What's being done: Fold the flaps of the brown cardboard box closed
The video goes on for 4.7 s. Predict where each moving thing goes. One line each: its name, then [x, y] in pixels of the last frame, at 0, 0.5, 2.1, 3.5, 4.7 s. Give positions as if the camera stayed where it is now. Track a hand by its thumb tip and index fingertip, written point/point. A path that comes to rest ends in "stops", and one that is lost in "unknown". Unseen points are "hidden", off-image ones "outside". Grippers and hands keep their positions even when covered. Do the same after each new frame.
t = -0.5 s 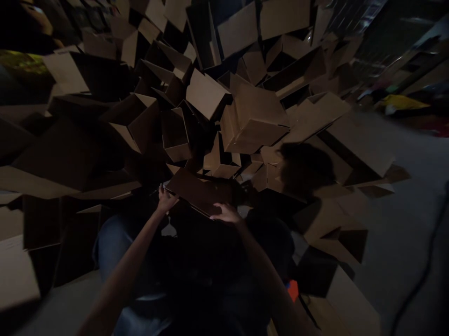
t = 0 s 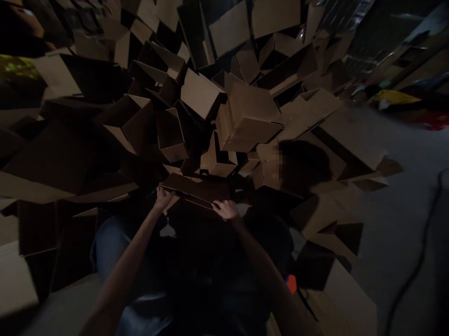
small brown cardboard box: [196, 197] [195, 195] [196, 198] [210, 201] [207, 202]
right hand: [213, 204]/[213, 203] [213, 199]/[215, 200] [211, 201]/[214, 196] [225, 192]/[228, 182] [218, 197]/[216, 199]

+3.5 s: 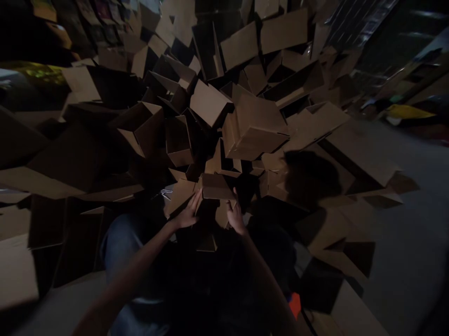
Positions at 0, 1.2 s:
left hand: [197, 217]/[201, 189] [197, 217]/[193, 198]
right hand: [228, 199]/[232, 189] [221, 203]/[219, 205]

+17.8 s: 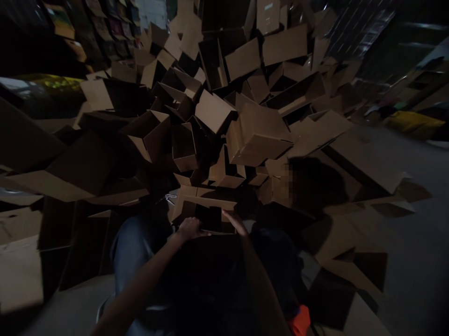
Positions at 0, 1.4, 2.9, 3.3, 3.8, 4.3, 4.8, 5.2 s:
left hand: [211, 232]/[199, 230] [207, 211]/[202, 215] [207, 238]/[213, 224] [184, 218]/[172, 204] [207, 220]/[213, 199] [203, 220]/[214, 202] [203, 225]/[215, 203] [205, 222]/[215, 203]

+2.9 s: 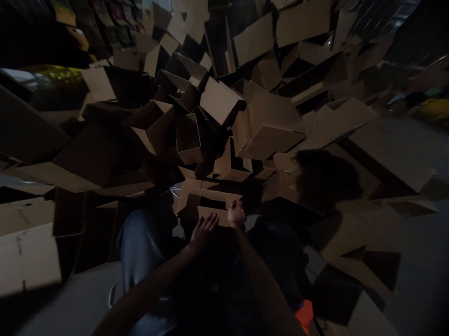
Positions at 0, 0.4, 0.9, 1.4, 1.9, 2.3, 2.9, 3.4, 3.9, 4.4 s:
small brown cardboard box: [213, 215] [211, 214] [213, 211] [214, 211] [216, 211] [218, 212] [220, 212] [222, 210] [221, 211] [217, 216]
left hand: [211, 230]/[218, 218] [189, 211]/[176, 196] [211, 214]/[217, 193] [208, 213]/[219, 196] [207, 218]/[219, 196] [209, 215]/[220, 197] [210, 211]/[220, 196] [211, 211]/[219, 197] [209, 214]/[219, 198] [208, 220]/[218, 202]
right hand: [234, 201]/[236, 204] [235, 202]/[236, 205] [234, 203]/[236, 205] [234, 202]/[236, 204] [235, 203]/[237, 205] [235, 204]/[237, 207] [235, 205]/[237, 207] [236, 205]/[238, 206] [234, 204]/[243, 199] [222, 213]/[227, 201]

